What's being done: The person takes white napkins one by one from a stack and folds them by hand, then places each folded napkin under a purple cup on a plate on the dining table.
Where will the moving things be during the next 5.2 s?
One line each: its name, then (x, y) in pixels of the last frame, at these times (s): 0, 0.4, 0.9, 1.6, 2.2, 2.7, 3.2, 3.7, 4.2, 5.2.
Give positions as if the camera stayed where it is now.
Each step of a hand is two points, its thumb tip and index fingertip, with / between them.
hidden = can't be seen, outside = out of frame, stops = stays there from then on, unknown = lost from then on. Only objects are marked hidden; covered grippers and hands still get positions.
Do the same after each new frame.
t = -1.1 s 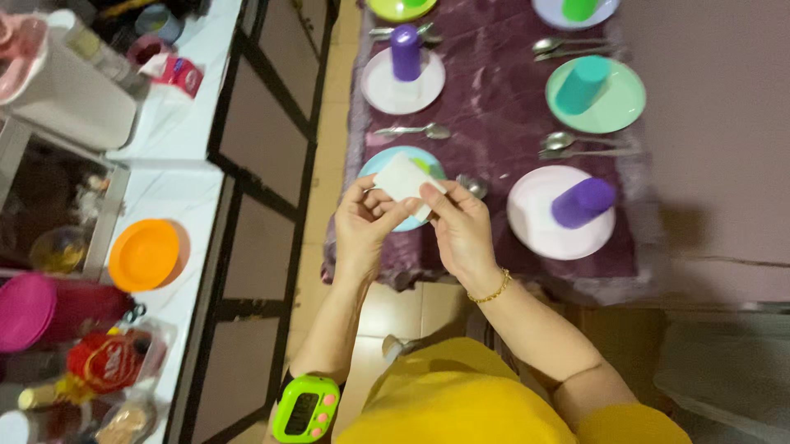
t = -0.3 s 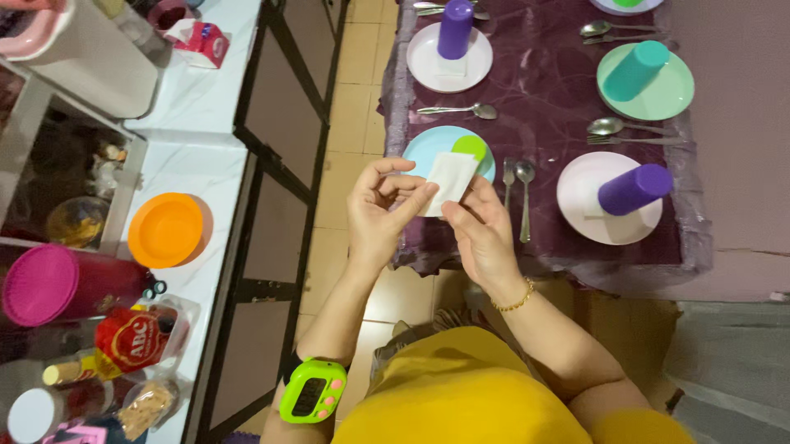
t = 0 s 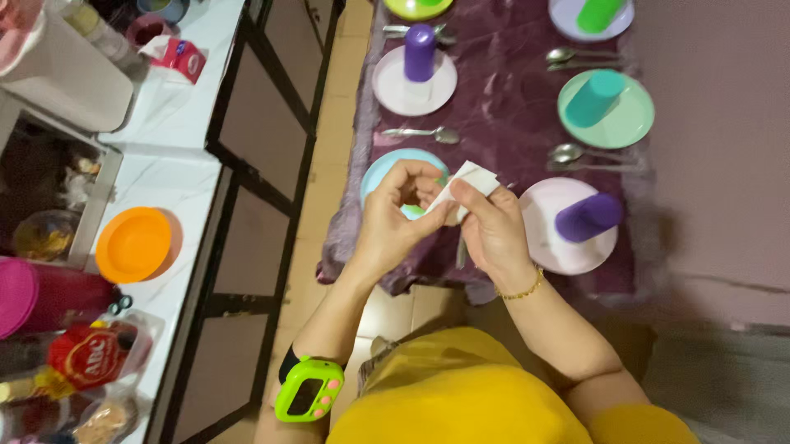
white paper napkin: (467, 187) (586, 136) (602, 101) (441, 143) (320, 136) (279, 69) (313, 26) outside outside outside
left hand: (449, 206)/(437, 176) (570, 136)/(553, 107) (602, 113)/(581, 70) (437, 162)/(436, 120) (313, 146)/(328, 118) (273, 86)/(301, 51) (324, 35)/(333, 38) outside outside outside
right hand: (463, 185)/(458, 183) (596, 148)/(596, 123) (609, 119)/(615, 105) (471, 151)/(480, 143) (348, 162)/(353, 144) (298, 89)/(302, 73) (321, 38)/(328, 32) outside outside outside

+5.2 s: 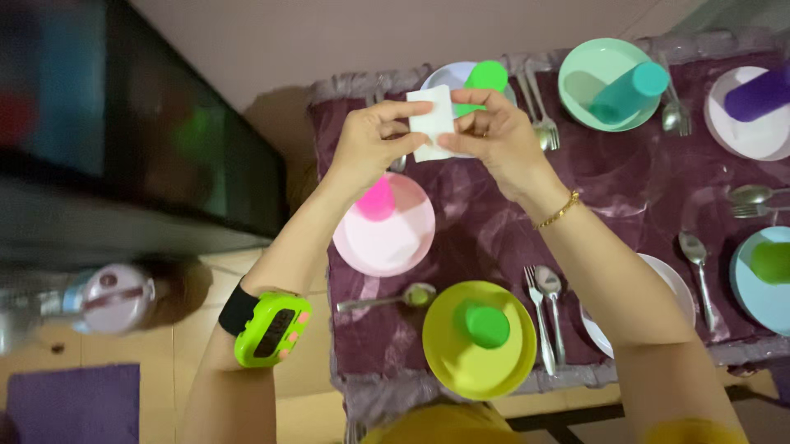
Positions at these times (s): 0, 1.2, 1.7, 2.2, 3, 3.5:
white paper napkin: (432, 122) (446, 107) stops
left hand: (423, 140)/(427, 107) (436, 117)/(442, 97) (443, 129)/(441, 99) (442, 132)/(440, 101) (436, 121)/(417, 51) (435, 205)/(411, 141)
right hand: (445, 140)/(452, 99) (482, 108)/(521, 41) (473, 111)/(498, 39) (470, 119)/(488, 47) (476, 128)/(524, 55) (482, 182)/(546, 135)

